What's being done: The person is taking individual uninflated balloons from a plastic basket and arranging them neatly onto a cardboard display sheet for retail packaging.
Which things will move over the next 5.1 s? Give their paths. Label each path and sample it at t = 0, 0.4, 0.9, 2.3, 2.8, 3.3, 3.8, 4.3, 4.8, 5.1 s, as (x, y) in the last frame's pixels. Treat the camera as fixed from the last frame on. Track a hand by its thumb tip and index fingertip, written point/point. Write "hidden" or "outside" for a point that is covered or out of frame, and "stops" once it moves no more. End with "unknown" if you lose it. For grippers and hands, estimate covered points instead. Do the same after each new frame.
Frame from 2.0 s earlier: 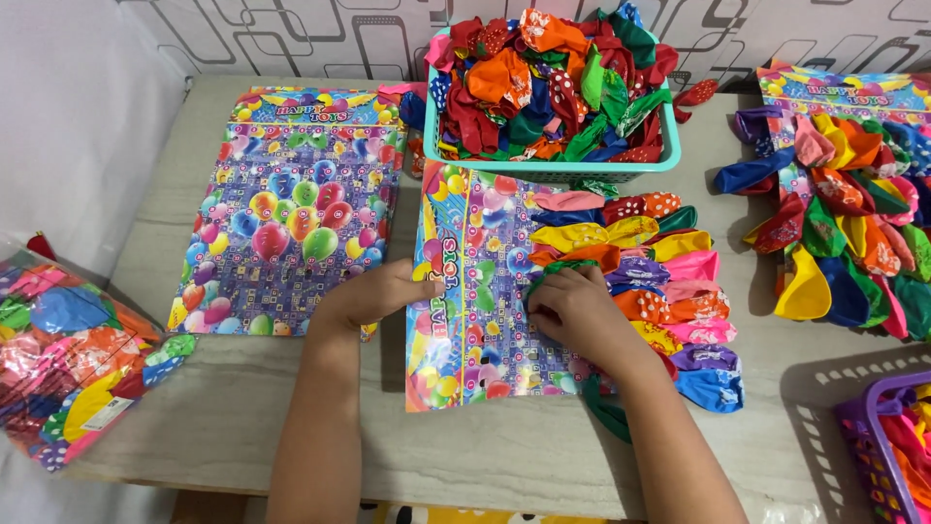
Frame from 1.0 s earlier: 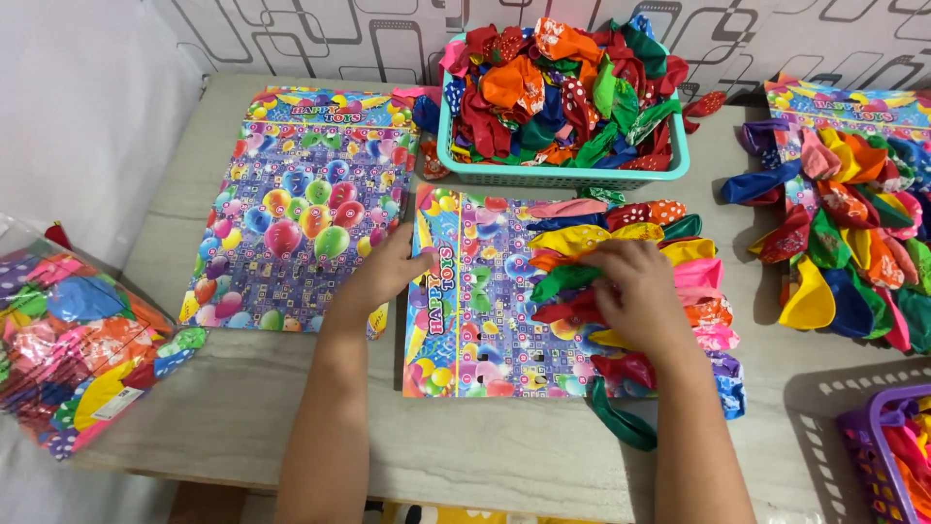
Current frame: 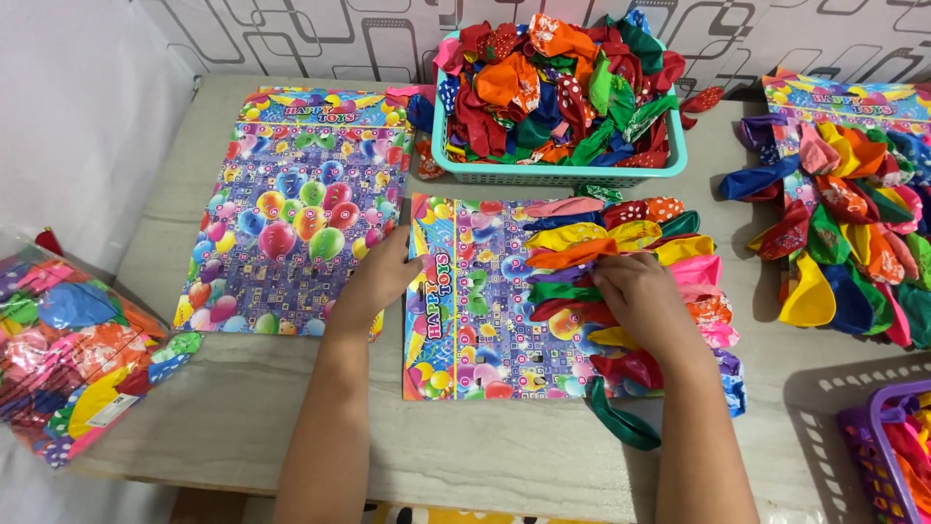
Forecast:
small red balloon: hidden hidden hidden hidden hidden (518, 134) (599, 216) hidden hidden hidden
orange balloon with white print: (511, 83) (511, 83) (511, 83) (511, 83) (511, 83) (511, 83) (511, 83) (511, 83) (524, 135) (506, 273)
left hand: (429, 260)/(414, 232) (428, 261)/(414, 234) (431, 261)/(416, 235) (436, 262)/(421, 236) (414, 257)/(400, 231) (413, 215)/(415, 258) (457, 244)/(466, 236) (435, 237)/(448, 209) (467, 239)/(489, 233) (513, 258)/(523, 274)
right hand: (596, 279)/(593, 274) (591, 295)/(588, 273) (607, 280)/(620, 306) (574, 276)/(586, 241) (593, 204)/(579, 194) (515, 146)/(500, 143) (604, 196)/(598, 177) (583, 83)/(566, 68) (534, 170)/(521, 166) (542, 291)/(537, 281)

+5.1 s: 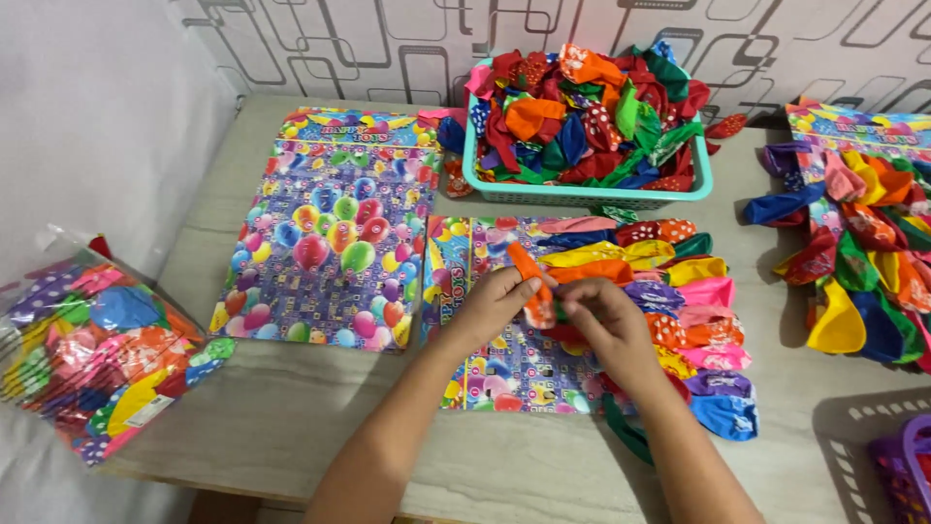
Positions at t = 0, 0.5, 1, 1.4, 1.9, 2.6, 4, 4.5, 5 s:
cardboard display sheet with rows of balloons: (545, 314) (545, 314) (545, 314) (545, 314) (545, 314) (545, 314) (547, 297) (554, 297) (558, 300)
orange balloon with white print: (534, 287) (594, 302) (581, 308) (580, 302) (573, 308) (573, 317) (558, 329) hidden hidden
left hand: (541, 272)/(550, 288) (585, 324)/(576, 314) (563, 307)/(568, 300) (565, 310)/(569, 272) (563, 312)/(563, 268) (562, 318)/(562, 268) (540, 372)/(536, 372) (553, 370)/(542, 377) (562, 405)/(549, 398)
right hand: (569, 306)/(564, 296) (599, 290)/(599, 286) (565, 315)/(566, 304) (573, 309)/(573, 297) (574, 308)/(571, 297) (570, 319)/(567, 312) (546, 335)/(545, 334) (551, 337)/(548, 335) (570, 343)/(559, 340)

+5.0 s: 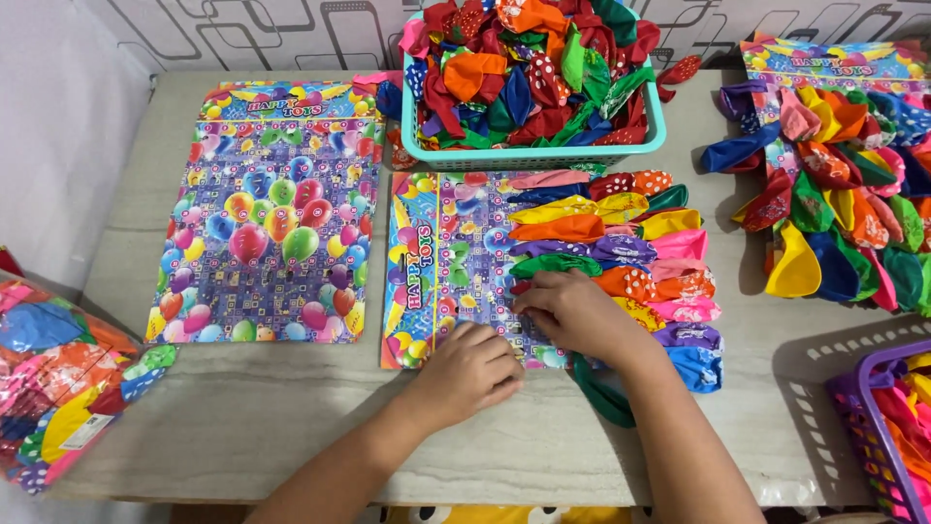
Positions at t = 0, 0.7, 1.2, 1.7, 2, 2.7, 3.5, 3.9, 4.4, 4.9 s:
orange balloon with white print: hidden (537, 310) (561, 312) stops
dark blue balloon: (516, 96) (516, 96) (516, 96) (516, 96) (516, 96) (517, 97) (465, 306) (465, 319) (460, 333) (469, 325)
left hand: (523, 379)/(510, 373) (389, 264)/(385, 241) (404, 277)/(408, 266) (405, 279)/(408, 271) (406, 278)/(410, 272) (383, 268)/(366, 225) (459, 301)/(463, 290) (467, 312)/(466, 304) (470, 332)/(468, 319) (458, 320)/(459, 305)
right hand: (529, 314)/(519, 312) (536, 318)/(524, 315) (580, 306)/(578, 300) (576, 277)/(576, 264) (569, 279)/(572, 272) (515, 134)/(523, 110) (487, 306)/(481, 293) (474, 317)/(470, 297) (465, 325)/(456, 280) (482, 333)/(468, 304)

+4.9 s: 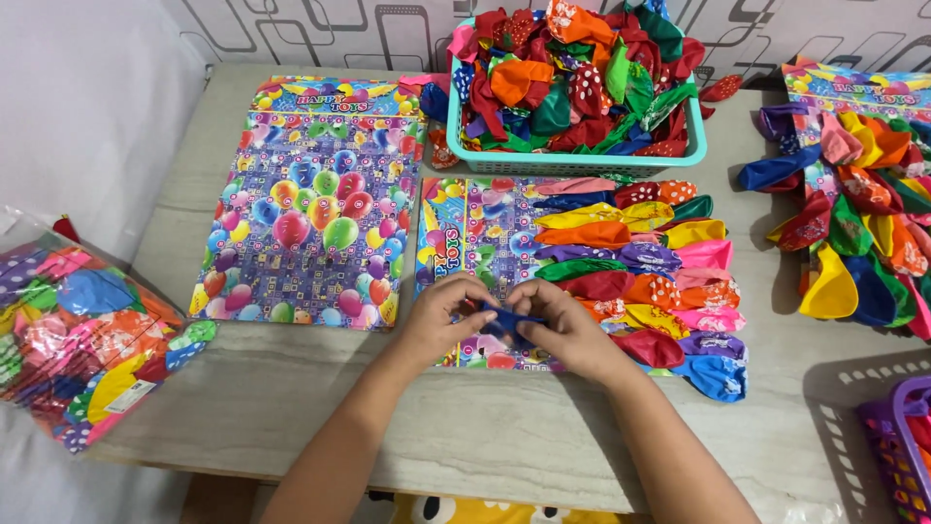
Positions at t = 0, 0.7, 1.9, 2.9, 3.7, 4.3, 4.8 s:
dark blue balloon: (506, 322) (510, 314) (582, 316) (568, 333) (592, 321) (583, 343) (583, 343)
left hand: (492, 317)/(494, 303) (501, 320)/(494, 280) (417, 267)/(401, 239) (455, 315)/(465, 303) (445, 312)/(449, 300) (427, 309)/(433, 292) (438, 314)/(450, 291)
right hand: (515, 331)/(502, 302) (512, 314)/(507, 297) (562, 323)/(554, 317) (552, 342)/(546, 341) (626, 320)/(613, 305) (625, 297)/(618, 274) (550, 298)/(552, 263)

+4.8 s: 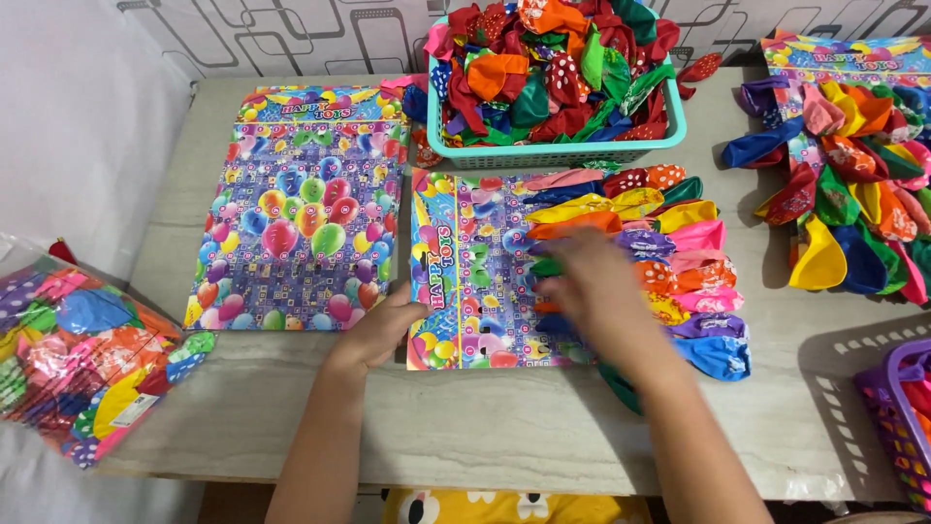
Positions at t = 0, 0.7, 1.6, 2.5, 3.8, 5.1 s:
plain orange balloon: (495, 74) (495, 74) (495, 74) (495, 74) (494, 75) (528, 402)
dark green balloon: (621, 389) (621, 389) (662, 355) (668, 363) stops
left hand: (430, 310)/(442, 287) (430, 318)/(440, 284) (425, 314)/(437, 284) (430, 316)/(442, 288) (440, 287)/(459, 263) (521, 402)/(532, 391)
right hand: (537, 286)/(537, 252) (672, 358)/(673, 341) (710, 347)/(704, 312) (526, 367)/(538, 305) (476, 103)/(490, 80) (523, 441)/(537, 358)

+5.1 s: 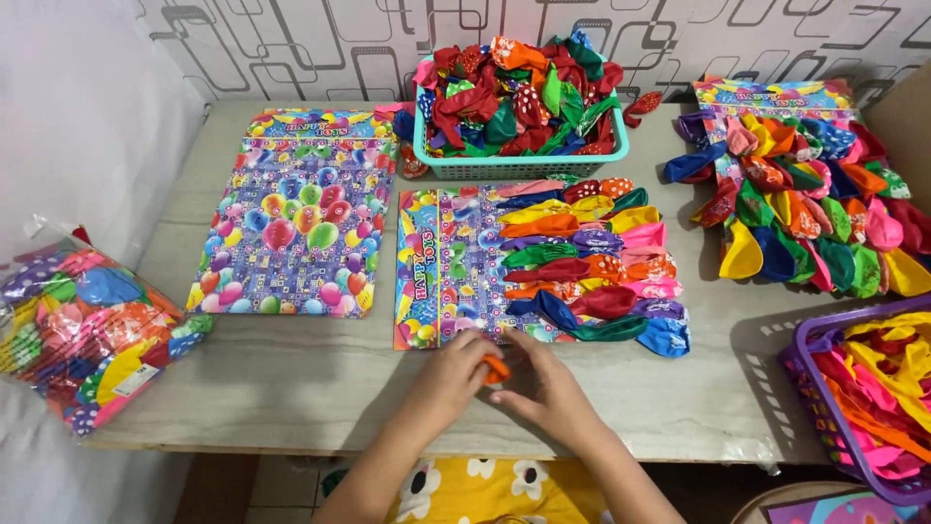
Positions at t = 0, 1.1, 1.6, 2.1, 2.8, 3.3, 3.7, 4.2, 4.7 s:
plain orange balloon: (496, 368) (516, 376) (531, 372) (518, 366) (525, 365) (511, 363) (535, 341) (519, 331) (516, 332)
left hand: (490, 369)/(500, 361) (511, 369)/(519, 362) (513, 378)/(523, 355) (511, 366)/(507, 337) (517, 369)/(519, 337) (508, 365)/(506, 331) (497, 358)/(506, 320) (498, 336)/(496, 339) (499, 335)/(496, 336)
right hand: (490, 398)/(503, 329) (539, 373)/(540, 341) (526, 380)/(516, 361) (529, 373)/(523, 367) (533, 376)/(526, 365) (519, 374)/(519, 368) (536, 337)/(532, 334) (520, 325)/(514, 328) (519, 327)/(518, 327)

